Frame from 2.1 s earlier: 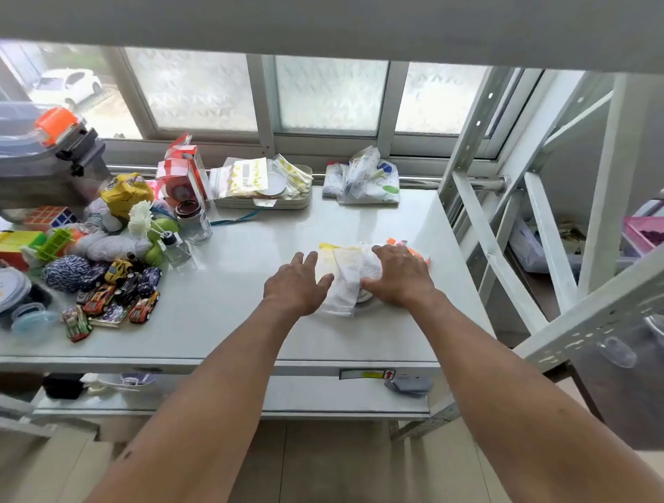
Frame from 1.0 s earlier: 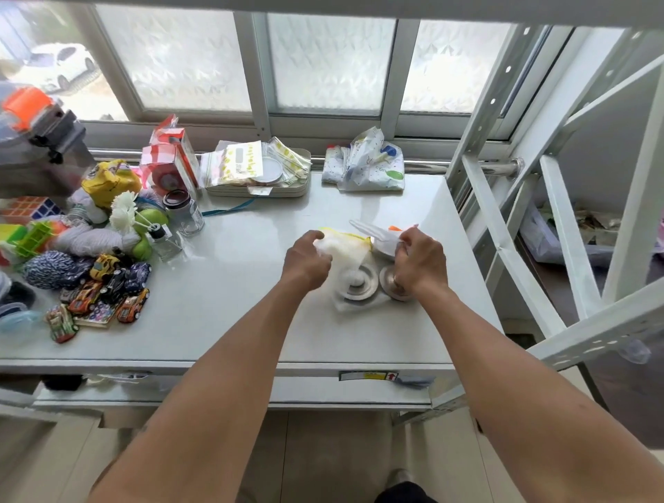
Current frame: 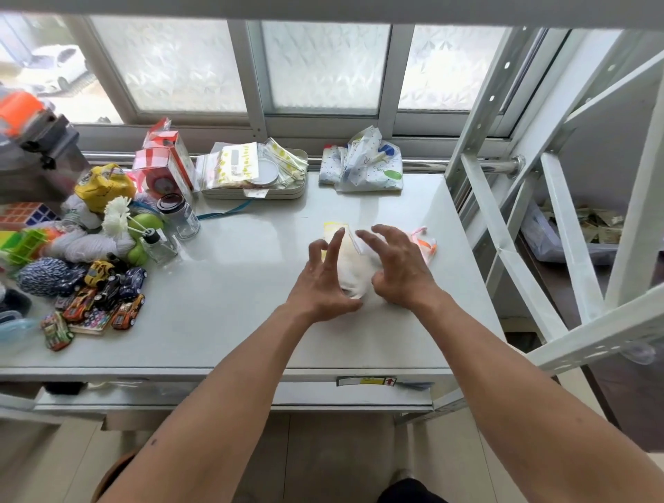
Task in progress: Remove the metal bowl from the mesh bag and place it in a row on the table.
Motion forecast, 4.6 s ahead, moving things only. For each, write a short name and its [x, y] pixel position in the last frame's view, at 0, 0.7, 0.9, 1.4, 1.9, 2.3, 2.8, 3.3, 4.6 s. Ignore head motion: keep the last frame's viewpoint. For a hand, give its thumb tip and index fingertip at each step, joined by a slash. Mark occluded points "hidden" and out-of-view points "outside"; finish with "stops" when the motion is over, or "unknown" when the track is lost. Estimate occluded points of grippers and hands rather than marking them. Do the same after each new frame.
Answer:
small steel bowl: [323, 270] [286, 246] stops
medium steel bowl: hidden hidden hidden hidden hidden [341, 284] [284, 287] stops
large steel bowl: hidden hidden hidden hidden hidden [392, 246] [392, 246] [392, 246] [320, 269]
yellow-trimmed mesh bag: [354, 263] [349, 265] [350, 264] [355, 257] [364, 249] [366, 249] [364, 252] [379, 266] [358, 294]
left hand: [359, 301]/[342, 229] [301, 258]/[276, 221] [305, 256]/[276, 222] [394, 310]/[376, 310] [417, 287]/[388, 275] [359, 300]/[331, 277] [305, 303]/[266, 267] [368, 263]/[355, 252] [311, 256]/[307, 264]
right hand: [381, 273]/[363, 232] [360, 276]/[353, 271] [365, 277]/[358, 273] [382, 260]/[368, 252] [384, 245]/[378, 243] [379, 246]/[378, 243] [383, 251]/[373, 245] [398, 246]/[394, 259] [337, 261]/[342, 265]

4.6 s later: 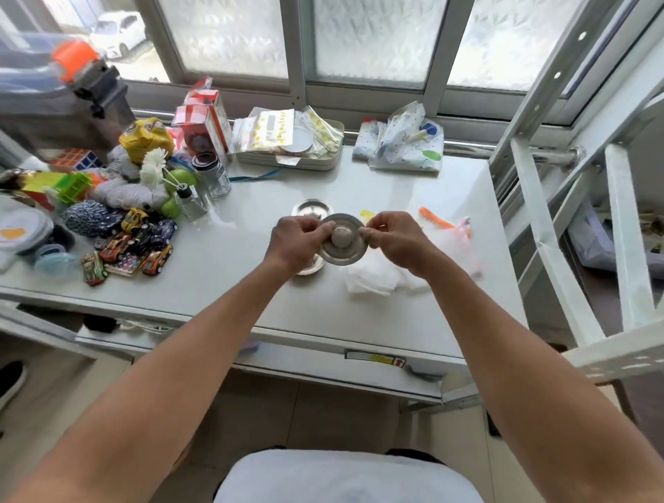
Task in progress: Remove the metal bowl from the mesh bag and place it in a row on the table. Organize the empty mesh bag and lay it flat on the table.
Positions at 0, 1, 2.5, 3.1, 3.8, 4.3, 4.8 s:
large steel bowl: [341, 239] [284, 300] stops
yellow-trimmed mesh bag: [378, 270] [383, 249] [404, 220] [408, 219] [441, 235] [432, 227] [435, 228]
yellow-trimmed mesh bag: [352, 253] [352, 253] [352, 253] [352, 253] [391, 206] [377, 217] [376, 218]
orange-trimmed mesh bag: [441, 240] [441, 240] [441, 240] [441, 240] [441, 240] [441, 240] [440, 302]
left hand: [335, 225]/[330, 234] [367, 289]/[361, 254] [388, 256]/[391, 229] [392, 235]/[383, 215] [379, 238]/[388, 232] [347, 262]/[358, 259] [425, 282]/[414, 255]
right hand: [360, 233]/[365, 239] [395, 277]/[424, 253] [421, 233]/[438, 253] [415, 230]/[416, 226] [452, 230]/[465, 234] [450, 231]/[451, 229] [455, 242]/[472, 250]

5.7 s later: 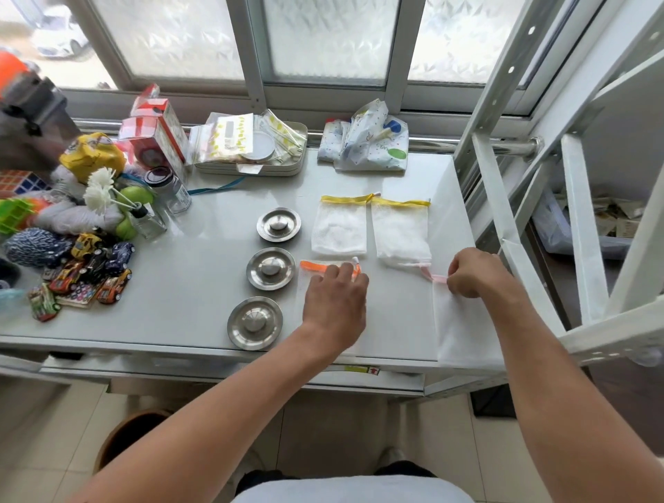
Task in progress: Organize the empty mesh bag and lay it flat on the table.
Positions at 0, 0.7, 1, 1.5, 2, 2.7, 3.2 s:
pink-trimmed mesh bag: [465, 316] [423, 321] [436, 306] [411, 312] stops
left hand: [359, 295]/[358, 278] [418, 287]/[404, 265] [447, 293]/[450, 294] [387, 322]/[388, 316] [434, 354]/[426, 305] [390, 315]/[369, 280] [388, 314]/[364, 276]
right hand: [460, 283]/[453, 284] [428, 288]/[431, 289] [423, 241]/[427, 260] [427, 271]/[438, 248] [442, 262]/[445, 246] [429, 261]/[434, 259] [423, 287]/[444, 282]

